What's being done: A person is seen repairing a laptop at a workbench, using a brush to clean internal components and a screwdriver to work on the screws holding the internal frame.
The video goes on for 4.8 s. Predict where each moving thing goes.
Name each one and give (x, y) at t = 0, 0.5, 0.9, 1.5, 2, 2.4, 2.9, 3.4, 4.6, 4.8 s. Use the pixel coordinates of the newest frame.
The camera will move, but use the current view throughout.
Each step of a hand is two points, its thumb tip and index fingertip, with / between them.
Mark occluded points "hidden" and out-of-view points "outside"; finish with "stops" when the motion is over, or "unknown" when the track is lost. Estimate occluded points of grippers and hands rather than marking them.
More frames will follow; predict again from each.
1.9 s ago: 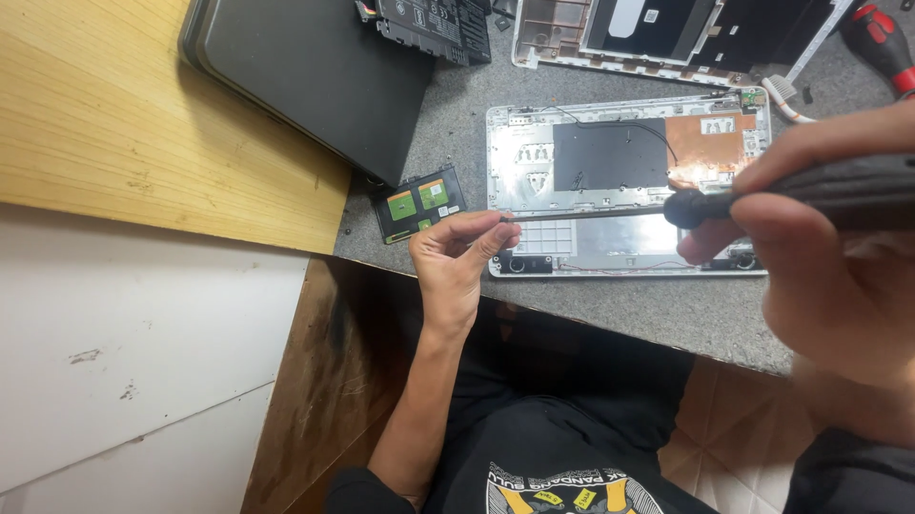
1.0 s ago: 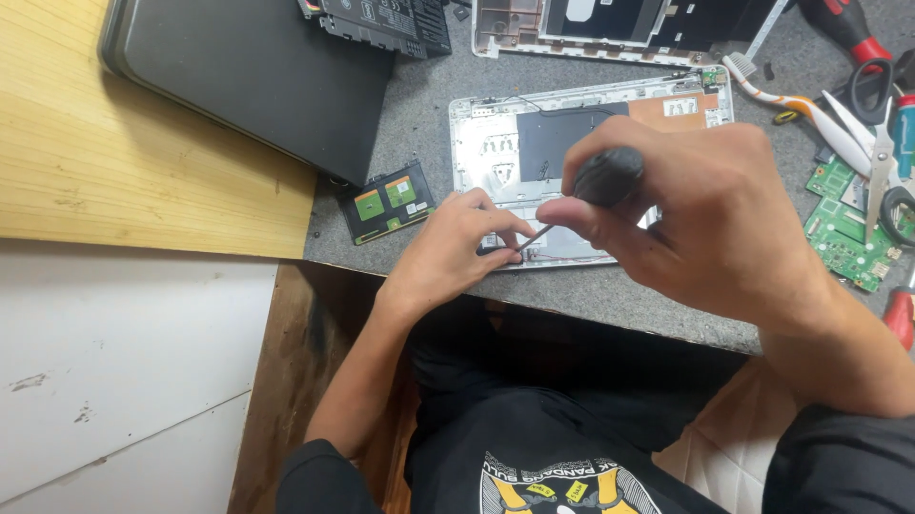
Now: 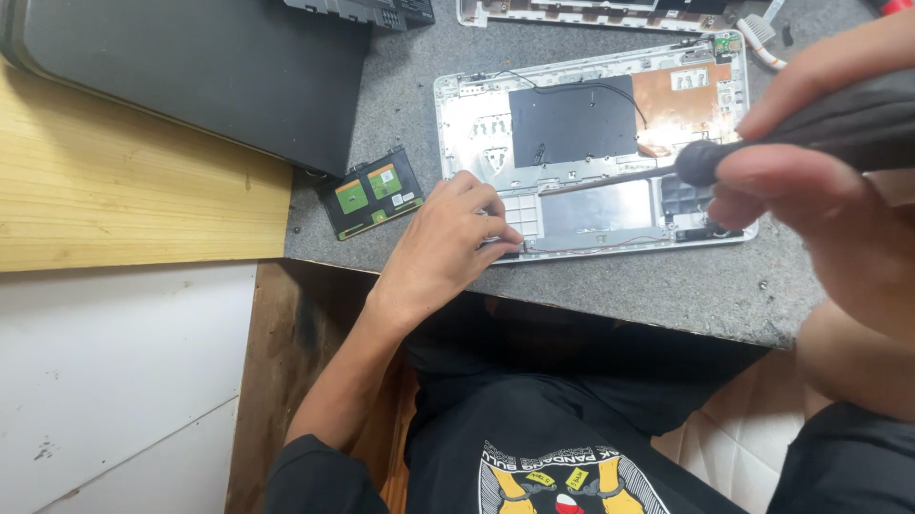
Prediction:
black-handled screwdriver: (765, 150) (773, 154) (768, 156) (794, 158) (798, 154) (797, 157) (802, 156) (784, 155) (625, 154) (603, 153)
left hand: (518, 252)/(516, 244) (507, 260)/(519, 239) (510, 252)/(503, 244) (513, 238)/(494, 247) (487, 243)/(489, 262) (508, 243)/(494, 252) (503, 244)/(488, 257) (493, 240)/(488, 260) (498, 247)/(500, 247) (499, 248)/(501, 248)
right hand: (735, 140)/(755, 109) (833, 164)/(795, 164) (840, 133)/(815, 148) (818, 126)/(804, 133) (784, 131)/(780, 133) (746, 141)/(750, 138) (711, 157)/(728, 147) (669, 184)/(698, 166) (557, 185)/(609, 166) (545, 182)/(587, 159)

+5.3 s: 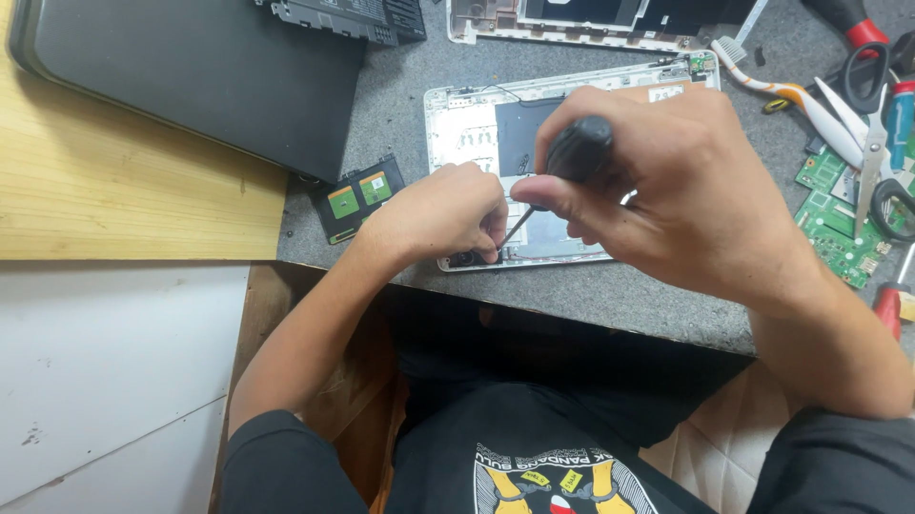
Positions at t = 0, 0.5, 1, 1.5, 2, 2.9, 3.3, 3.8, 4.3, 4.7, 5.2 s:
black-handled screwdriver: (565, 164) (561, 147) (562, 148) (617, 144) (681, 130) (683, 119) (609, 178) (600, 206) (577, 216) stops
right hand: (513, 190)/(548, 172) (510, 176)/(547, 161) (509, 177)/(547, 161) (553, 180)/(596, 158) (601, 166)/(642, 158) (581, 190)/(639, 178) (550, 197)/(627, 184) (512, 230)/(525, 229) (503, 242)/(510, 233) (503, 251)/(507, 236) (522, 250)/(522, 240)

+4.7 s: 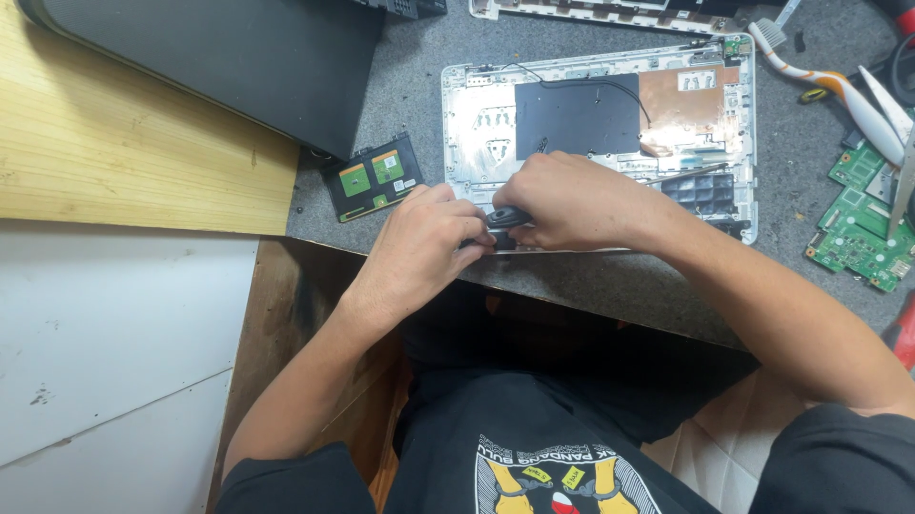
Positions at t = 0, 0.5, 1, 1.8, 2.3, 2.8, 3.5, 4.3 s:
black-handled screwdriver: (593, 198) (595, 196) (606, 199) (599, 191) (577, 188) (739, 113) (636, 169) (640, 153)
left hand: (485, 251)/(482, 243) (488, 250)/(485, 242) (493, 250)/(494, 242) (502, 249)/(501, 237) (506, 238)/(502, 242) (510, 241)/(502, 240) (509, 250)/(504, 241) (512, 253)/(503, 239)
right hand: (517, 237)/(521, 222) (536, 237)/(537, 227) (540, 225)/(547, 239) (537, 226)/(539, 214) (528, 222)/(531, 201) (629, 118)/(656, 131) (541, 195)/(589, 182) (541, 183)/(588, 174)

